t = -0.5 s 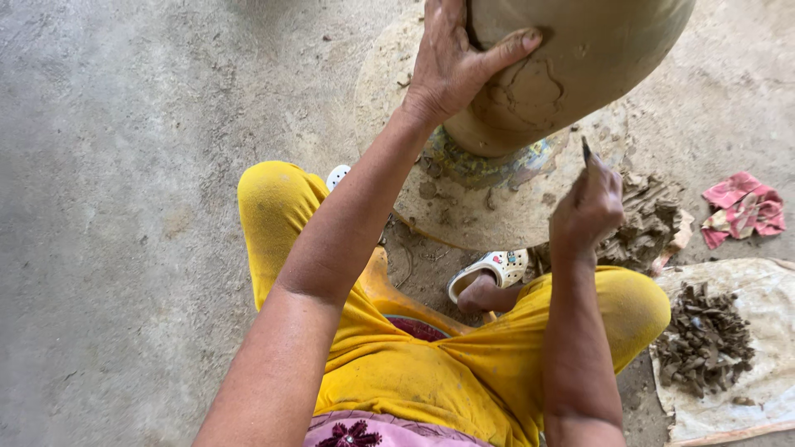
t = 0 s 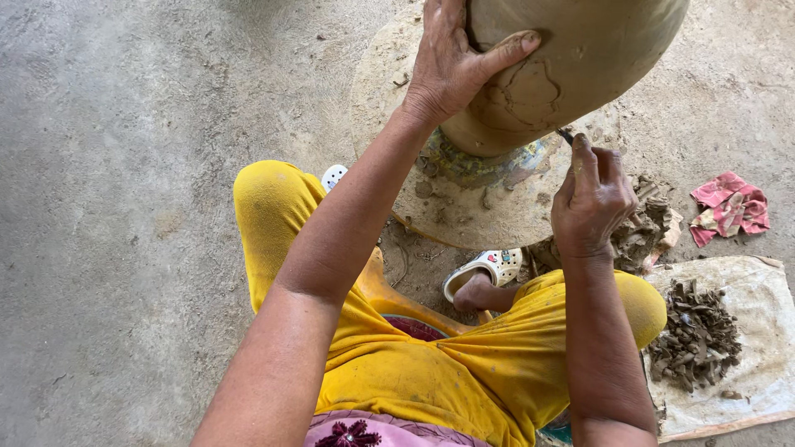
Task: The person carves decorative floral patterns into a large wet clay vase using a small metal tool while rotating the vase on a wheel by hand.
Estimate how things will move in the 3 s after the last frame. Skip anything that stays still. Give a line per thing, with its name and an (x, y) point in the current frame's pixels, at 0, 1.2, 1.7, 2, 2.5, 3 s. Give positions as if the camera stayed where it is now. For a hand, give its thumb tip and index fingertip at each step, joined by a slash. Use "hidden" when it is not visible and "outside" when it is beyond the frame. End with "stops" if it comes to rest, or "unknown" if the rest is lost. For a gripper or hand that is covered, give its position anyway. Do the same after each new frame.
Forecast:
large wet clay vase: (555, 62) (550, 65) (553, 69) (552, 61) (561, 44) (536, 85)
small metal carving tool: (568, 137) (553, 153) (544, 144) (541, 140) (546, 145) (544, 155)
left hand: (535, 51)/outside (533, 48)/outside (536, 52)/outside (533, 48)/outside (514, 3)/outside outside/(466, 17)
right hand: (582, 156)/(578, 137) (559, 161)/(559, 152) (548, 155)/(550, 142) (541, 149)/(544, 138) (547, 154)/(546, 146) (542, 161)/(540, 153)

